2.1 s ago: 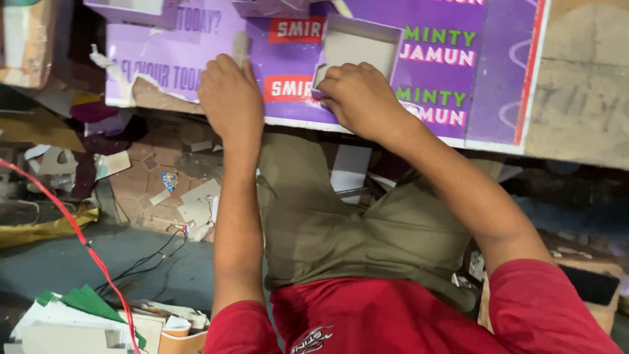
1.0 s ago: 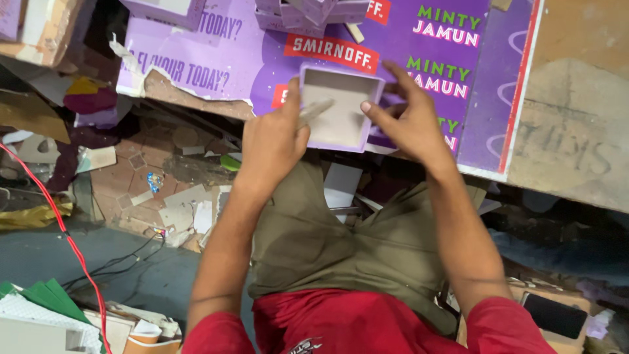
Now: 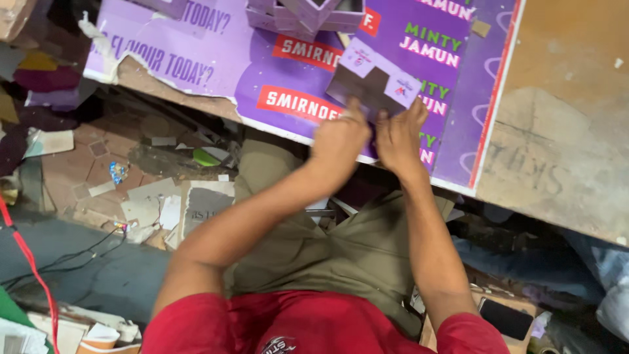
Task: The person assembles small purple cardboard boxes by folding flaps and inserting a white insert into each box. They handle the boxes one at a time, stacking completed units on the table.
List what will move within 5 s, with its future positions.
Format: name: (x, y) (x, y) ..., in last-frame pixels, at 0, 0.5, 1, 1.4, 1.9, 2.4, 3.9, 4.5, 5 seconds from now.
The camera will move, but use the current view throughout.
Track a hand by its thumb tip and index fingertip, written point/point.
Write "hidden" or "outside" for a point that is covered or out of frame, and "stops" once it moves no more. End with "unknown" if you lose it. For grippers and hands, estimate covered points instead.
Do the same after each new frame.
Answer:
small purple notched cardboard box: (374, 84) (402, 84) (396, 92) (395, 92) (403, 86) (391, 90) (390, 71) (388, 75) (388, 76)
flat whitish creasing stick: (348, 114) (354, 116) (367, 95) (368, 105) (369, 119) hidden (365, 102) (408, 107) (385, 89)
left hand: (350, 128)/(352, 94) (334, 140)/(345, 112) (346, 113)/(353, 89) (357, 117)/(365, 99) (345, 153)/(358, 120) (380, 149)/(379, 131) (364, 120)/(375, 83) (395, 130)/(404, 92) (300, 107)/(307, 59)
right hand: (382, 110)/(398, 96) (433, 109)/(463, 64) (401, 86)/(414, 28) (404, 86)/(404, 36) (423, 90)/(470, 57) (399, 120)/(402, 107) (389, 124)/(423, 83) (393, 118)/(421, 89) (377, 126)/(407, 90)

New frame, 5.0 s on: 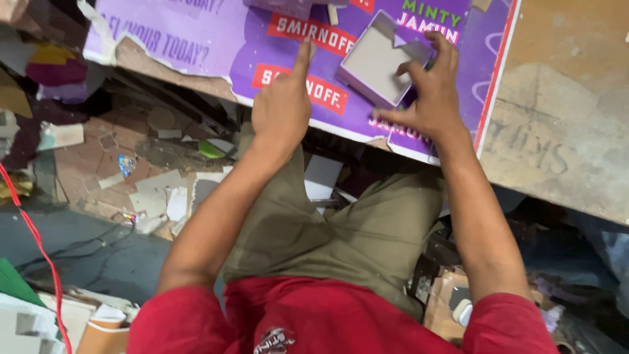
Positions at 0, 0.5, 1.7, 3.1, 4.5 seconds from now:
small purple notched cardboard box: (384, 60) (358, 75) (378, 76) (338, 81) outside
flat whitish creasing stick: (380, 70) (353, 47) (375, 21) (326, 117) (195, 12)
left hand: (296, 89)/(304, 41) (336, 69)/(345, 29) (354, 58)/(380, 5) (326, 128)/(315, 111) (195, 35)/(179, 1)
right hand: (373, 110)/(404, 74) (363, 114)/(362, 101) (402, 100)/(387, 77) (337, 141)/(341, 122) (349, 118)/(362, 93)

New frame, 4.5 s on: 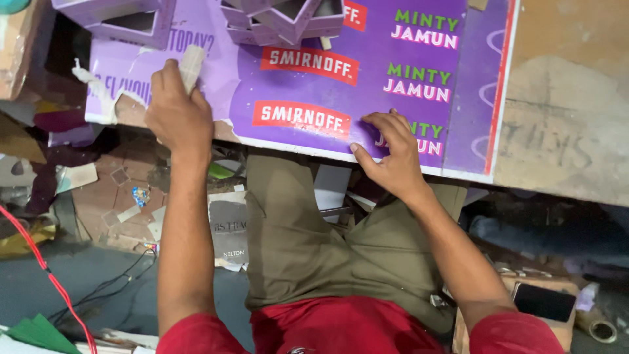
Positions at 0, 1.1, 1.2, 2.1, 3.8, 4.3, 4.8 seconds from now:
flat whitish creasing stick: (191, 69) (207, 76) (205, 79) (206, 97) (491, 83) (496, 75) (501, 58)
left hand: (195, 89)/(174, 63) (210, 93)/(196, 76) (211, 95)/(195, 80) (209, 113)/(195, 107) (463, 84)/(488, 65) (477, 77)/(493, 56) (469, 67)/(481, 52)
right hand: (356, 148)/(366, 122) (378, 139)/(386, 123) (381, 136)/(387, 122) (521, 285)/(467, 303) unknown

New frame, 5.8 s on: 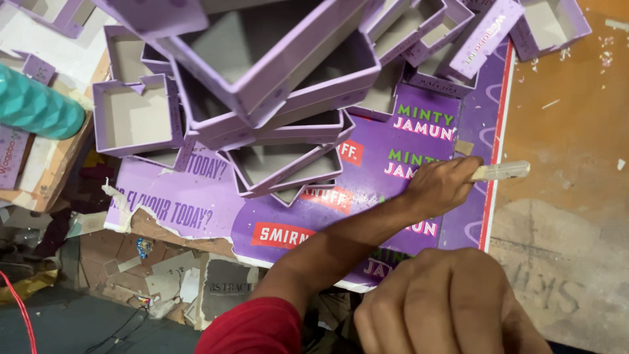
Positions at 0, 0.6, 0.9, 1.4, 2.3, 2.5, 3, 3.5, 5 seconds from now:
flat whitish creasing stick: (498, 172) (504, 170) (503, 172) (503, 173) (506, 175) (505, 178) (502, 177) (500, 204) (471, 161)
small purple notched cardboard box: hidden hidden hidden hidden hidden (557, 202) (487, 180) (488, 184) (501, 233)
left hand: (468, 175)/(476, 166) (472, 176)/(475, 168) (471, 177)/(474, 169) (472, 177)/(473, 171) (474, 179)/(475, 173) (473, 182)/(476, 175) (481, 190)/(480, 158) (494, 222)/(469, 192) (440, 159)/(452, 149)

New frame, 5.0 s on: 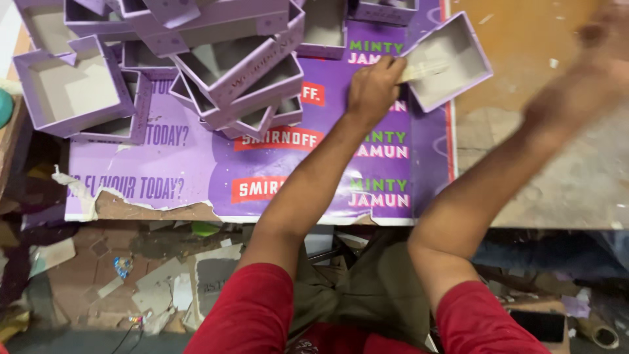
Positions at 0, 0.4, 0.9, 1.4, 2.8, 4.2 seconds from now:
flat whitish creasing stick: (421, 71) (444, 93) (346, 173) hidden hidden hidden
small purple notched cardboard box: (445, 62) (499, 154) (453, 326) outside (448, 309) outside
left hand: (393, 77)/(402, 63) (420, 77)/(431, 68) (345, 183)/(325, 169) (308, 166)/(318, 135) (353, 176)/(354, 167) (350, 174)/(357, 160)
right hand: (579, 13)/outside (482, 106)/(496, 58) (402, 149)/(398, 125) (366, 166)/(377, 133) (362, 153)/(366, 127) (358, 157)/(364, 130)

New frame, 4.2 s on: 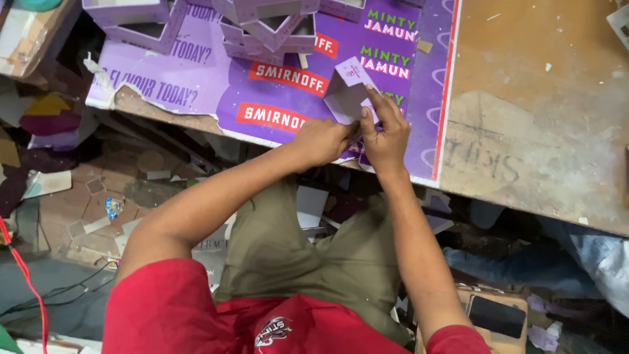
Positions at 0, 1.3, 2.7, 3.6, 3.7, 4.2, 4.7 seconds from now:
flat whitish creasing stick: hidden (312, 165) (331, 96) hidden hidden hidden hidden
left hand: (352, 140)/(359, 129) (352, 138)/(358, 135) (326, 110)/(334, 95) (351, 142)/(362, 127) (348, 144)/(359, 126) (318, 114)/(330, 94) (319, 113)/(331, 93)

